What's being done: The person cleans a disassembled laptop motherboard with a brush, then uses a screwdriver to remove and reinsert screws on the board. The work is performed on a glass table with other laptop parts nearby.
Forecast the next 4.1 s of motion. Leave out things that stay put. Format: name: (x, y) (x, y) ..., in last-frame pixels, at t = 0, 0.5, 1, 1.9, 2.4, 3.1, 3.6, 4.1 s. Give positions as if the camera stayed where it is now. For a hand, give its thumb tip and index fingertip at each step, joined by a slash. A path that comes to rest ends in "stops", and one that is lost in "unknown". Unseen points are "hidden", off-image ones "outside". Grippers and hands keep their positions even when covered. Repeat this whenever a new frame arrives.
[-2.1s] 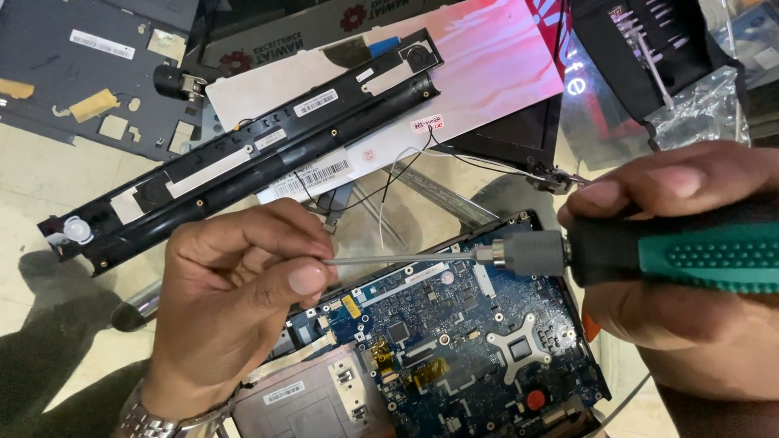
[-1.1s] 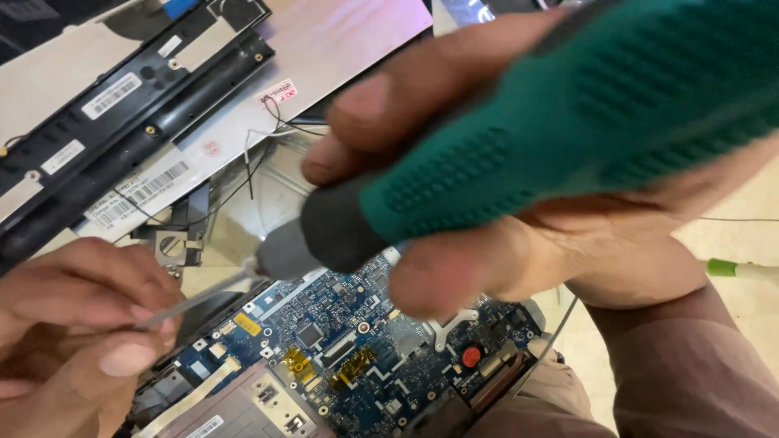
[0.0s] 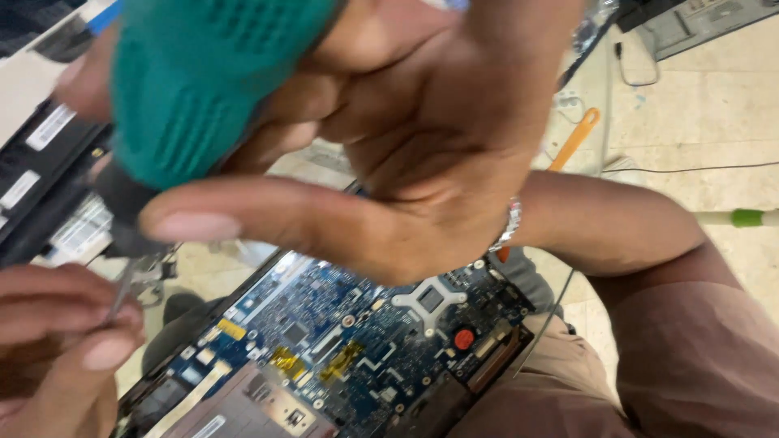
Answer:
green and black screwdriver: (170, 140) (222, 163) (266, 182) (590, 368) (579, 303) (566, 229) (565, 240) (567, 262)
left hand: (127, 327)/(107, 328) (133, 382)/(112, 311) outside/(89, 307) (373, 425)/(352, 393) outside/(379, 363) outside/(377, 376) outside/(395, 368) outside/(408, 384)

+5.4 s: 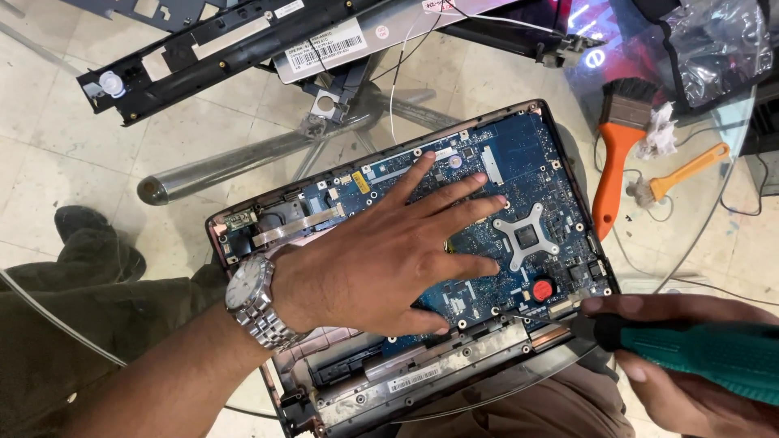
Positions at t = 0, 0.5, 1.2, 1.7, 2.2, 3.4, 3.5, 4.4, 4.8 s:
green and black screwdriver: (651, 341) (640, 346) (627, 352) (639, 361) (630, 332) (649, 323) (643, 316) (640, 357) (636, 341)
left hand: (445, 336)/(496, 272) (447, 341)/(511, 274) (443, 339)/(499, 276) (444, 341)/(509, 277) (444, 340)/(512, 278) (442, 337)/(503, 276) (442, 340)/(508, 277) (440, 340)/(504, 278) (441, 339)/(502, 279)
right hand: (613, 354)/(613, 301) (634, 388)/(639, 303) (722, 339)/(616, 319) (651, 409)/(641, 331) (741, 303)/(604, 301) (688, 406)/(750, 316) (721, 381)/(778, 294) outside/(731, 383) (683, 406)/(754, 330)

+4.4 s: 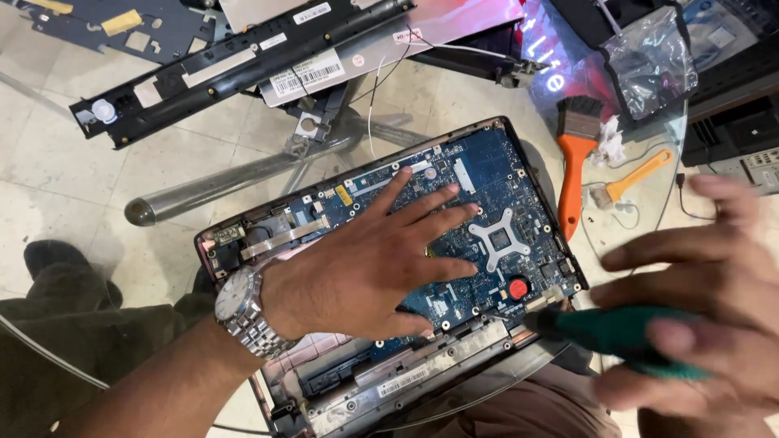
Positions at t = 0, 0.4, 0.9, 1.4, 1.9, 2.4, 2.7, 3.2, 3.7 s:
green and black screwdriver: (594, 330) (584, 310) (615, 310) (645, 303) (697, 265) (685, 174) (684, 164) (679, 164) (662, 185)
left hand: (424, 342)/(478, 276) (425, 341)/(476, 277) (431, 322)/(461, 259) (446, 325)/(461, 287) (455, 266)/(456, 253) (401, 145)/(401, 146) (389, 145)/(387, 136) (374, 154)/(376, 137) (400, 156)/(402, 142)
right hand: (611, 411)/(664, 340) (630, 366)/(665, 284) (630, 355)/(725, 288) (682, 330)/(655, 281) outside/(738, 236) (772, 158)/(760, 144) (766, 150)/(756, 135) (760, 149)/(756, 131) (727, 171)/(685, 170)

